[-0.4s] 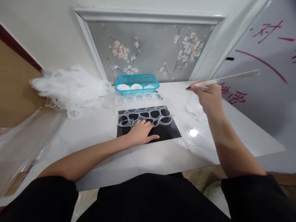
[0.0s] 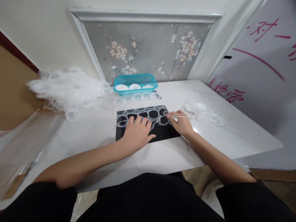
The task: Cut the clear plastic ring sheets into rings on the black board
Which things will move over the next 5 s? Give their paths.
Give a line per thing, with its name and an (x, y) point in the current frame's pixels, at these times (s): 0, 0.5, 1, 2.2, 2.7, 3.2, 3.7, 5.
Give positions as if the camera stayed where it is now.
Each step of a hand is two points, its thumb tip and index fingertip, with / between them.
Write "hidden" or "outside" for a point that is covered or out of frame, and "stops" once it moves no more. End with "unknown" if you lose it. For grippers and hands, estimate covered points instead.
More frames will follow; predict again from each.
white craft knife: (179, 117) (199, 109) (178, 120) (187, 90) (164, 70) (175, 68) (168, 98) (151, 129)
clear plastic ring sheet: (142, 117) (143, 119) (143, 121) (137, 122) stops
bunch of clear plastic rings: hidden hidden hidden (156, 109) (145, 91) (157, 86) (156, 109) (123, 116)
left hand: (155, 135)/(148, 123) (167, 124)/(163, 125) (170, 144)/(166, 132) (145, 113)/(143, 98) (137, 137)/(138, 111) unknown
right hand: (168, 116)/(166, 117) (181, 107)/(179, 108) (169, 124)/(168, 126) (167, 99)/(167, 103) (148, 71)/(147, 73) (155, 75)/(156, 77) (158, 97)/(157, 97) (121, 148)/(120, 148)

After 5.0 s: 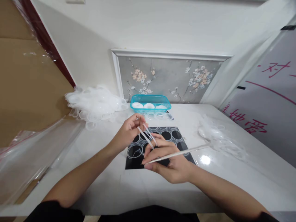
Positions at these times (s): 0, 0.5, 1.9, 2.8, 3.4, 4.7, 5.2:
white craft knife: (176, 154) (163, 151) (171, 120) (161, 139) stops
bunch of clear plastic rings: (147, 136) (143, 138) (154, 131) (151, 137) (153, 136) (151, 143) (152, 142)
left hand: (149, 126)/(145, 125) (153, 132)/(143, 132) (150, 131)/(150, 133) (150, 139)/(149, 141) (154, 143)/(151, 145) (151, 141)/(148, 146) (147, 140)/(143, 147)
right hand: (145, 168)/(144, 168) (145, 173)/(141, 171) (161, 127)/(159, 128) (154, 131)/(148, 136) (158, 127)/(157, 130) (153, 140)/(154, 149) (160, 139)/(161, 148)

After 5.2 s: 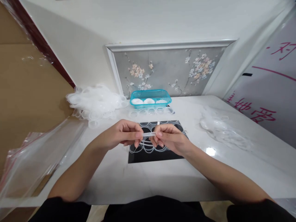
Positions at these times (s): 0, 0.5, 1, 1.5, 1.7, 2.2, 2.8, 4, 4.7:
bunch of clear plastic rings: (148, 136) (148, 144) (152, 156) (153, 147) (151, 135) (154, 131) (157, 131) (165, 137) (159, 99)
left hand: (144, 135)/(140, 142) (138, 149)/(140, 151) (130, 167)/(132, 171) (139, 149)/(142, 154) (146, 136)/(142, 142) (142, 129)/(146, 135) (141, 132)/(149, 137) (156, 137)/(162, 141) (135, 141)/(135, 145)
right hand: (156, 133)/(158, 142) (161, 150)/(160, 152) (169, 157)/(171, 167) (167, 150)/(168, 158) (164, 129)/(166, 136) (165, 120)/(169, 126) (171, 119)/(176, 121) (167, 136)/(179, 129) (155, 98)/(159, 102)

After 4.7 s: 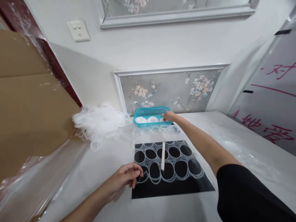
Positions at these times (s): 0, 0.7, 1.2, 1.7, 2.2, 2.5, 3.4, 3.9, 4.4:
white craft knife: (163, 157) (163, 157) (163, 157) (163, 157) (165, 162) (164, 153) (147, 155) (147, 158) (145, 174)
left hand: (142, 170)/(142, 173) (138, 168)/(139, 172) (136, 167)/(138, 170) (139, 173)/(139, 174) (145, 192)/(139, 197) (146, 198)/(143, 196) (144, 188)/(140, 168) stops
right hand: (160, 116)/(164, 120) (161, 122)/(163, 121) (161, 120)/(163, 119) (163, 117)/(166, 119) (168, 162)/(171, 165) (158, 151)/(165, 155) (142, 159)/(143, 159) (142, 161)/(142, 161) (141, 169)/(140, 170)

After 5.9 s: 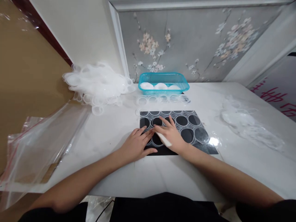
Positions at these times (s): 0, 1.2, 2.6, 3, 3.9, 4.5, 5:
white craft knife: (162, 138) (184, 119) (222, 97) (253, 74) (230, 89) (232, 87) hidden
bunch of clear plastic rings: hidden hidden (199, 113) (201, 105) (202, 111) (204, 103) (241, 106)
left hand: (157, 152)/(154, 132) (170, 145)/(166, 129) (170, 141)/(167, 128) (203, 114)/(197, 96) (187, 103)/(189, 91) (189, 105)/(197, 92) (202, 126)/(197, 97)
right hand: (157, 131)/(152, 132) (170, 121)/(168, 124) (199, 101)/(195, 108) (225, 88)/(219, 95) (222, 91)/(217, 96) (234, 78)/(214, 88) (265, 71)/(221, 76)

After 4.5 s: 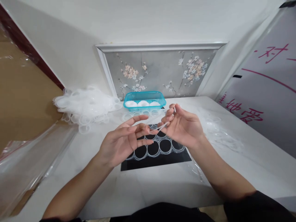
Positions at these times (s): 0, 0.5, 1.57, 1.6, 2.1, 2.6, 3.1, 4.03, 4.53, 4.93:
white craft knife: (174, 111) hidden (166, 141) (165, 140) (184, 127) (182, 129) (183, 131) (173, 117) (186, 120) (193, 146)
bunch of clear plastic rings: (155, 123) (182, 123) hidden hidden hidden hidden hidden (160, 136) (175, 132) hidden
left hand: (136, 128)/(148, 117) (153, 140)/(156, 118) (170, 162)/(160, 139) (170, 163)/(160, 139) (176, 158)/(169, 138) (178, 157)/(170, 137) (178, 157)/(171, 137) (160, 134)/(160, 121) (154, 137)/(154, 133) (129, 160)/(123, 166)
right hand: (174, 105)/(165, 112) (188, 102)/(168, 104) (163, 136)/(160, 135) (165, 133)/(161, 133) (173, 129)/(171, 132) (173, 129)/(173, 135) (173, 134)/(170, 135) (165, 116)/(162, 121) (187, 110)/(169, 118) (189, 163)/(191, 167)

